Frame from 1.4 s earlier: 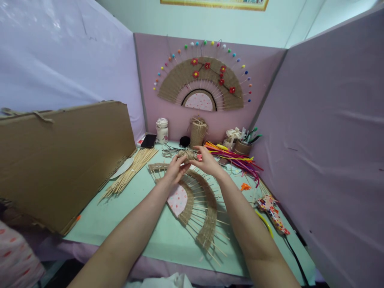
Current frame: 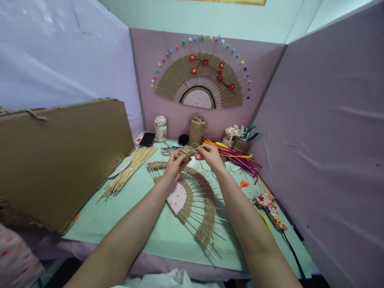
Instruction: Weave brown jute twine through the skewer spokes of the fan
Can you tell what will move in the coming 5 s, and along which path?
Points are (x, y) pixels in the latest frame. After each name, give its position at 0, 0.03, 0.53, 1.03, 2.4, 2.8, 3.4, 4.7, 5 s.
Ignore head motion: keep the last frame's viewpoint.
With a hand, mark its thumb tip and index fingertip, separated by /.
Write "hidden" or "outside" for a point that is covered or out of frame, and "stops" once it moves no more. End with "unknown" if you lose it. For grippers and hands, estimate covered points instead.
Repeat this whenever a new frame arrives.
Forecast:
loose length of jute twine: (204, 168) (204, 168) (217, 167) (219, 172) (222, 170) (218, 170) (213, 171) (217, 163) (205, 167)
left hand: (186, 155)/(182, 150) (186, 155)/(182, 150) (180, 153)/(181, 153) (177, 151)/(181, 151) (178, 153)/(180, 153) (184, 154)/(185, 154) (187, 156)/(184, 149) (181, 154)/(177, 146) (183, 156)/(178, 146)
right hand: (198, 148)/(197, 150) (199, 147)/(198, 150) (232, 138)/(233, 139) (240, 143)/(239, 143) (277, 140)/(270, 143) (224, 141)/(224, 137) (198, 152)/(196, 151) (217, 143)/(218, 142) (193, 151)/(191, 147)

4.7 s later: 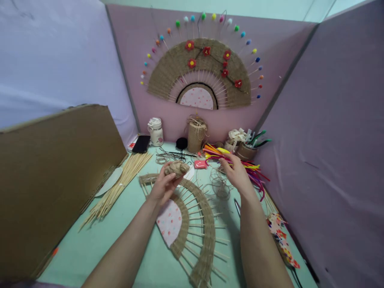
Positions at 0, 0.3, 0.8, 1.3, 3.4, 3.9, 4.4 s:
small ball of brown jute twine: (177, 169) (180, 172) (173, 177) (177, 185) (172, 150) (170, 154) (170, 154)
partly woven jute and skewer fan: (185, 218) (185, 218) (185, 218) (185, 218) (185, 218) (185, 218) (191, 212)
loose length of jute twine: (220, 184) (205, 192) (228, 191) (219, 197) (227, 189) (225, 193) (228, 192)
left hand: (176, 175)/(171, 164) (178, 180)/(172, 166) (171, 185)/(167, 169) (177, 190)/(173, 172) (176, 166)/(178, 162) (153, 222)/(147, 208) unknown
right hand: (220, 160)/(221, 156) (190, 175)/(188, 165) (179, 194)/(175, 174) (213, 158)/(210, 162) (289, 154)/(283, 155) (216, 172)/(220, 166) (188, 214)/(189, 200)

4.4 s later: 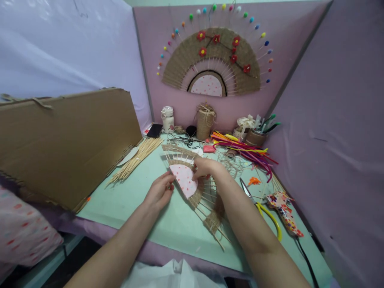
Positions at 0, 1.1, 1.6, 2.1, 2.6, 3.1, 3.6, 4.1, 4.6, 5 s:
partly woven jute and skewer fan: (197, 182) (174, 137) (170, 143) (171, 143) (175, 144) (177, 144) (174, 142) (174, 143) (177, 144) (181, 145)
loose length of jute twine: (232, 165) (219, 174) (222, 169) (224, 170) (224, 170) (225, 170) (225, 167) (226, 165) (223, 163) (214, 161)
right hand: (193, 182)/(195, 173) (209, 134)/(205, 140) (189, 173)/(185, 168) (190, 172)/(180, 180) (180, 175)/(178, 180) (183, 173)/(181, 178) (192, 168)/(194, 172) (200, 170)/(195, 167) (204, 170)/(202, 172) (205, 168)/(207, 171)

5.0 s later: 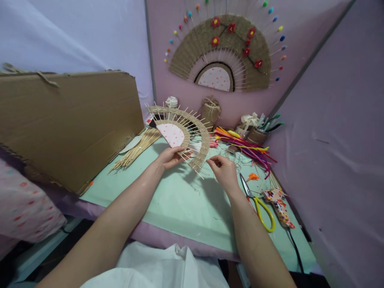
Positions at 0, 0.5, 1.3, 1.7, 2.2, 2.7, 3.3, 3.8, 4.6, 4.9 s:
partly woven jute and skewer fan: (186, 136) (190, 143) (193, 149) (193, 148) (193, 147) (192, 146) (194, 149) (193, 151) (189, 150) (194, 147)
loose length of jute twine: (216, 155) (222, 158) (224, 158) (222, 156) (218, 162) (219, 163) (219, 163) (219, 165) (215, 166) (215, 165)
left hand: (184, 150)/(187, 147) (188, 153)/(191, 150) (201, 167)/(203, 169) (201, 166)/(205, 163) (200, 165)/(202, 160) (199, 165)/(200, 159) (204, 170)/(204, 164) (197, 160)/(204, 162) (188, 154)/(196, 154) (190, 154)/(200, 154)
right hand: (209, 160)/(210, 164) (209, 163)/(209, 167) (209, 162)/(210, 167) (214, 162)/(215, 166) (220, 161)/(224, 165) (222, 165)/(225, 169) (222, 160)/(225, 164) (219, 161)/(223, 167) (218, 166)/(219, 170) (216, 162)/(218, 168)

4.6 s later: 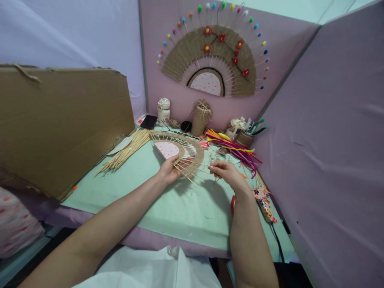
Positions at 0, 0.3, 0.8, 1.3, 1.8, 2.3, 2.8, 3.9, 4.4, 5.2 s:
partly woven jute and skewer fan: (182, 152) (186, 149) (184, 144) (184, 139) (186, 141) (185, 139) (184, 138) (188, 142) (184, 145) (173, 151)
loose length of jute twine: (206, 167) (207, 166) (208, 165) (210, 163) (212, 161) (213, 162) (216, 161) (218, 163) (215, 161) (208, 169)
left hand: (180, 156)/(188, 155) (183, 156)/(192, 156) (179, 153)/(187, 151) (176, 154)/(184, 153) (176, 155)/(186, 153) (173, 156)/(183, 156) (172, 157)/(181, 157) (173, 159)/(183, 159) (166, 161)/(176, 162) (149, 169)/(156, 173)
right hand: (209, 167)/(210, 171) (207, 164)/(210, 169) (210, 162)/(212, 165) (214, 160)/(214, 162) (213, 157)/(214, 162) (215, 157)/(217, 161) (222, 155)/(220, 157) (220, 154)/(218, 156) (216, 156)/(217, 160) (210, 167)/(210, 163)

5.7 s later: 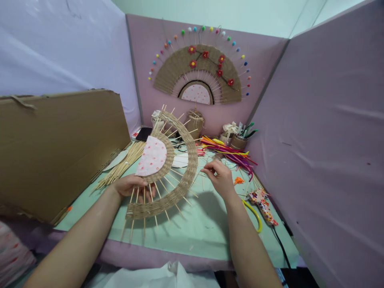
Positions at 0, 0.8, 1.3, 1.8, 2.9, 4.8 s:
partly woven jute and skewer fan: (170, 165) (168, 165) (169, 168) (173, 169) (172, 176) (168, 180)
loose length of jute twine: (201, 172) (205, 168) (202, 168) (205, 168) (208, 171) (213, 171)
left hand: (146, 185)/(154, 189) (142, 184)/(149, 190) (144, 186)/(151, 192) (147, 183)/(160, 178) (151, 174)/(160, 163) (151, 172)/(162, 174)
right hand: (203, 169)/(205, 171) (208, 165)/(208, 167) (205, 166)/(206, 169) (208, 164)/(209, 167) (210, 167)/(215, 168) (214, 166)/(213, 167)

